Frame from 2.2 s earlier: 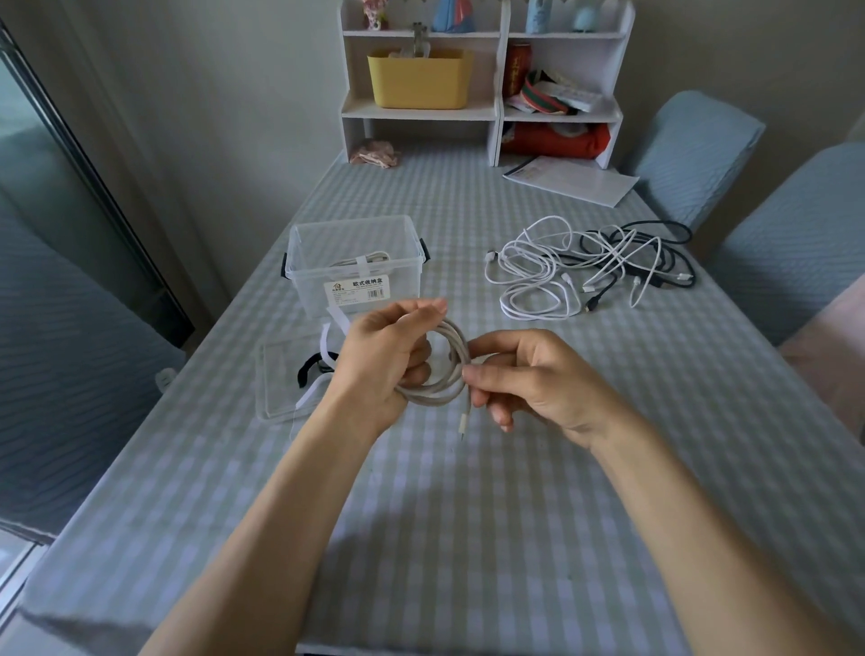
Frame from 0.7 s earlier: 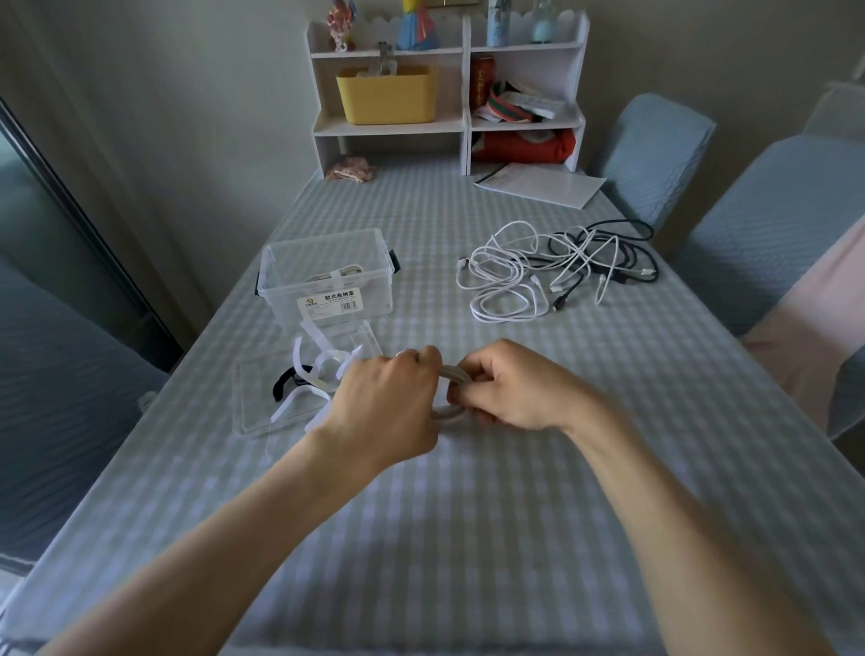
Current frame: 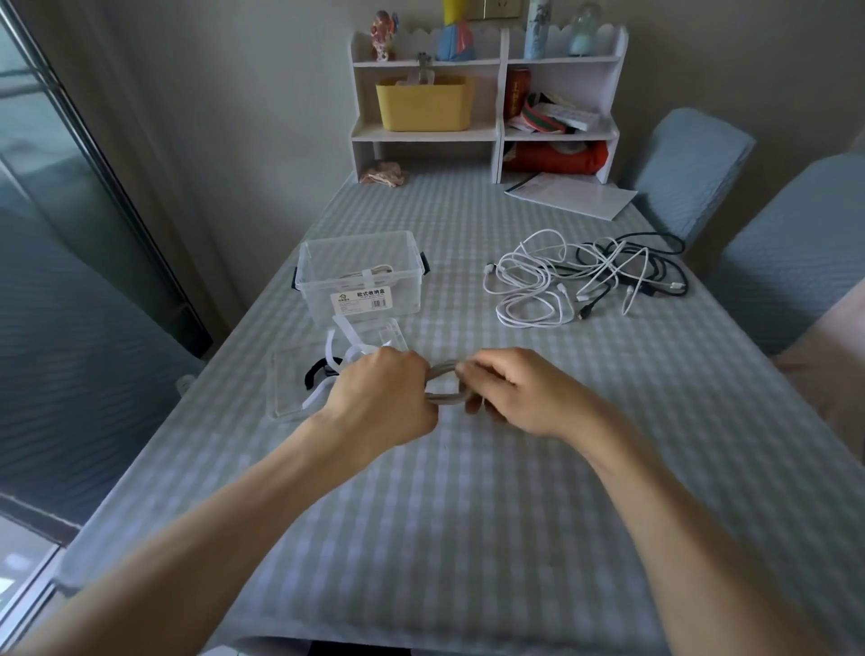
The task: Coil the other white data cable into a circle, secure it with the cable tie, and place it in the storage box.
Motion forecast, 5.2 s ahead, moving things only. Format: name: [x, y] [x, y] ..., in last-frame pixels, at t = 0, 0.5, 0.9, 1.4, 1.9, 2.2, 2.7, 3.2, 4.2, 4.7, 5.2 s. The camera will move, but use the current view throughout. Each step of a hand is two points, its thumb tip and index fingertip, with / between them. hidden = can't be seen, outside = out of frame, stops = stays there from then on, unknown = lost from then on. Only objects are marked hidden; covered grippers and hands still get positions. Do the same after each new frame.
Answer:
coiled white data cable: [438, 383] [430, 381] [434, 378] [413, 411] [292, 376] [284, 385] [290, 387] [332, 404] [382, 415] [392, 399] [481, 406]
white cable tie: [316, 392] [316, 392] [316, 392] [316, 392] [316, 392] [313, 384] [344, 404] [383, 418] [422, 415] [429, 410] [529, 418]
left hand: [419, 386]/[415, 384] [406, 392]/[401, 384] [409, 364]/[416, 356] [364, 448]/[374, 425] [290, 392]/[275, 392] [306, 383]/[281, 407] [314, 383]/[287, 411] [331, 411]/[314, 422] [382, 426]/[360, 435] [398, 406]/[374, 423] [472, 405]/[462, 400]
right hand: [456, 365]/[468, 394] [445, 361]/[461, 397] [443, 412]/[440, 365] [407, 411]/[420, 403] [393, 384]/[392, 382] [354, 409]/[338, 400] [367, 407]/[364, 397] [400, 412]/[398, 411] [417, 452]/[427, 418] [429, 447]/[444, 444] [519, 415]/[539, 442]

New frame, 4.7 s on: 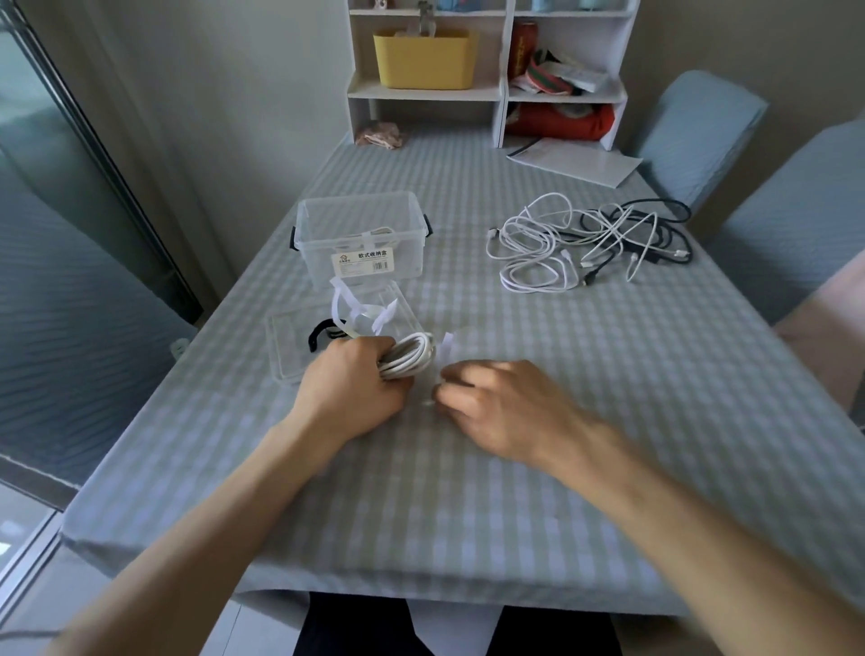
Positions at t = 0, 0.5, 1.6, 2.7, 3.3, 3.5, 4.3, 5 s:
coiled white data cable: [397, 360] [486, 368] [444, 347] [440, 350] [446, 353] [469, 357] [500, 375] [512, 383]
white cable tie: [441, 365] [555, 370] [512, 327] [501, 355] [529, 329] [536, 337] [565, 348] [564, 344]
left hand: [403, 367]/[379, 383] [477, 367]/[467, 362] [448, 357]/[428, 367] [442, 354]/[420, 365] [447, 357]/[432, 356] [464, 359]/[452, 335] [500, 387]/[499, 346] [504, 396]/[518, 376]
right hand: [435, 407]/[449, 405] [527, 375]/[546, 402] [532, 383]/[531, 376] [493, 360]/[507, 358] [486, 376]/[512, 351] [514, 366]/[512, 364] [526, 389]/[515, 357] [533, 406]/[519, 343]

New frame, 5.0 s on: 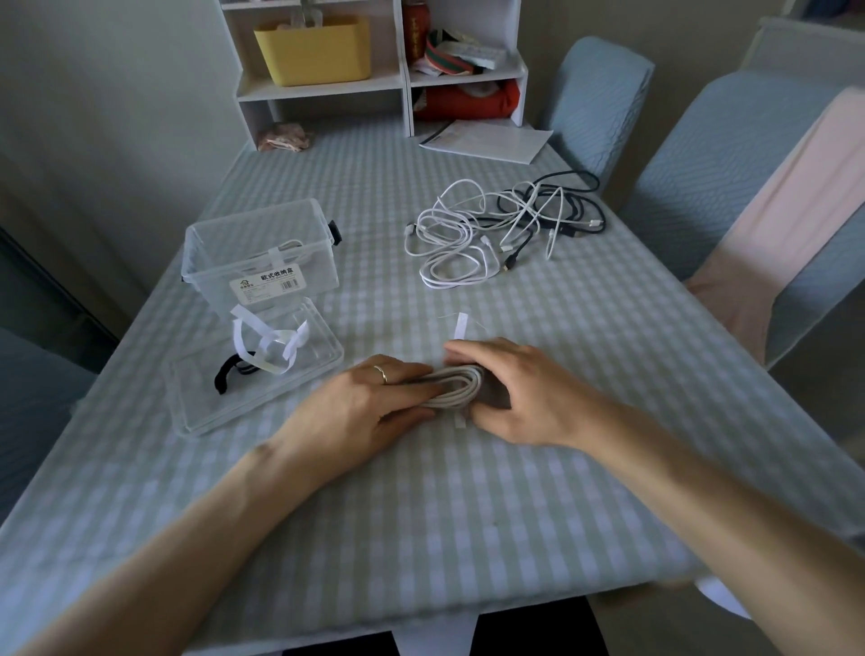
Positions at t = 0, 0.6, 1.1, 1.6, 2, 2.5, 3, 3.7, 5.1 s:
coiled white data cable: [439, 388] [451, 377] [458, 373] [455, 372] [459, 370] [458, 365] [450, 362] stops
left hand: [431, 405]/[445, 380] [435, 390]/[454, 370] [443, 386]/[457, 371] [450, 389]/[463, 376] [453, 374]/[460, 366] [456, 365]/[461, 362] [436, 364]/[455, 366] [448, 361]/[456, 362] [448, 359]/[445, 372]
right hand: [465, 408]/[443, 345] [442, 410]/[446, 357] [447, 414]/[447, 353] [458, 373]/[458, 377] [457, 345]/[469, 331] [464, 345]/[459, 349] [460, 367]/[463, 376] [458, 371]/[460, 368] [461, 395]/[449, 377]

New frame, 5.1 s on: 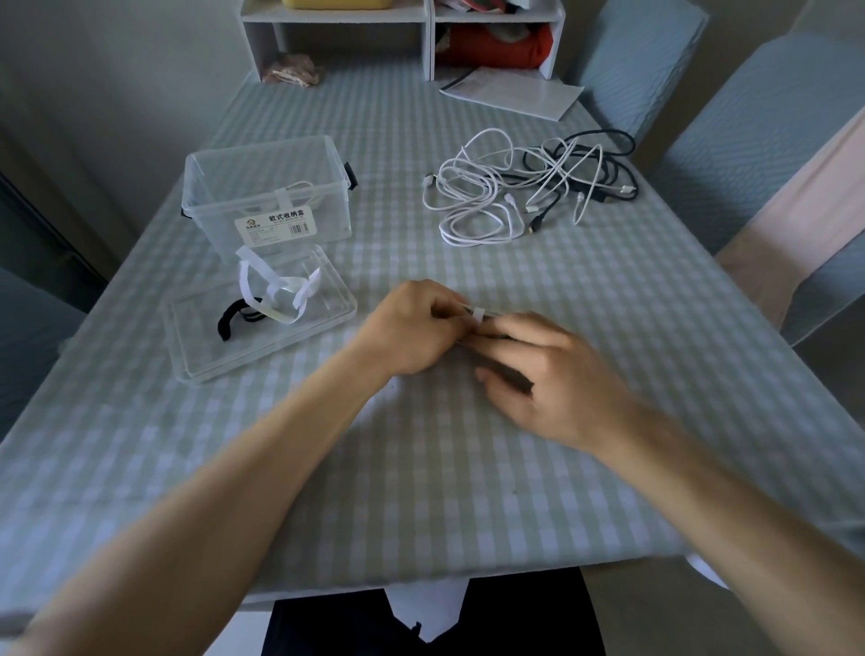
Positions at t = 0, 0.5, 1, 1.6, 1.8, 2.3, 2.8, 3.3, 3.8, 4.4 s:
coiled white data cable: [474, 322] [477, 305] [477, 304] [477, 300] [480, 298] [477, 297] [478, 301] [446, 273] [283, 170] [280, 190]
white cable tie: [478, 315] [469, 299] [469, 299] [470, 288] [472, 291] [468, 294] [466, 297] [449, 273] [287, 169] [286, 191]
left hand: [469, 319]/[465, 333] [463, 311]/[461, 315] [468, 323]/[468, 314] [466, 288]/[479, 307] [467, 300]/[476, 302] [459, 308]/[459, 306] [457, 289]/[460, 311] [404, 254]/[416, 245] [241, 156]/[245, 148] [272, 176]/[245, 190]
right hand: [484, 358]/[470, 338] [483, 332]/[485, 290] [486, 337]/[487, 288] [486, 327]/[485, 284] [493, 326]/[489, 286] [490, 326]/[485, 288] [485, 318]/[482, 319] [476, 271]/[463, 271] [377, 172]/[371, 185] [381, 177]/[376, 187]

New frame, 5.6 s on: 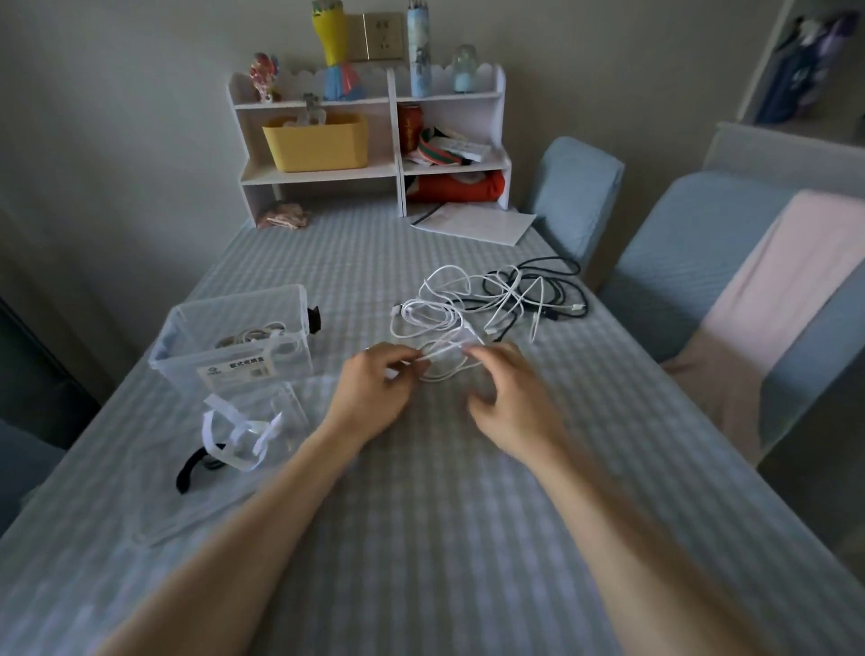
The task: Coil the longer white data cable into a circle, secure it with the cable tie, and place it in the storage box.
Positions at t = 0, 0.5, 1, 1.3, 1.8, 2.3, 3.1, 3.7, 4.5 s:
long white data cable: [435, 331] [428, 358] [430, 389] [446, 392] [416, 408] [414, 413] [413, 348] [415, 341] [405, 408]
left hand: [418, 364]/[422, 362] [374, 383]/[356, 438] [358, 399]/[365, 400] [402, 409]/[402, 371] [373, 444]/[382, 431] [350, 363]/[379, 351] [329, 358]/[341, 370] [352, 393]/[371, 390] [301, 384]/[261, 421]
right hand: [470, 393]/[464, 356] [449, 412]/[450, 373] [452, 394]/[457, 408] [498, 399]/[495, 418] [468, 450]/[469, 464] [402, 403]/[402, 362] [423, 352]/[430, 329] [392, 396]/[376, 366] [405, 426]/[434, 438]

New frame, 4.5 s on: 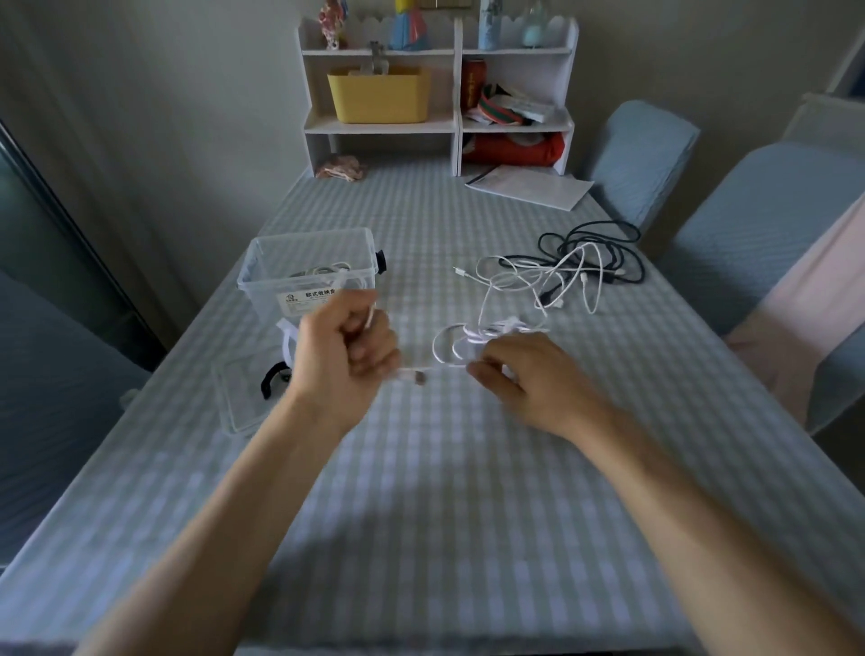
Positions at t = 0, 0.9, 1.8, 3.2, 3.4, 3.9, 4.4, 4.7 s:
long white data cable: [473, 341] [496, 379] [537, 392] [443, 525] [437, 541] [469, 594] [466, 654] [424, 573]
left hand: [387, 306]/[356, 330] [464, 372]/[447, 318] [478, 376]/[466, 385] [401, 428]/[412, 415] [362, 433]/[376, 394] [321, 450]/[334, 468] [350, 374]/[382, 370] [377, 352]/[407, 340]
right hand: [470, 358]/[493, 375] [478, 341]/[508, 370] [560, 332]/[544, 320] [483, 453]/[472, 438] [420, 468]/[412, 383] [441, 513]/[430, 495] [449, 525]/[423, 492] [425, 401]/[417, 418]

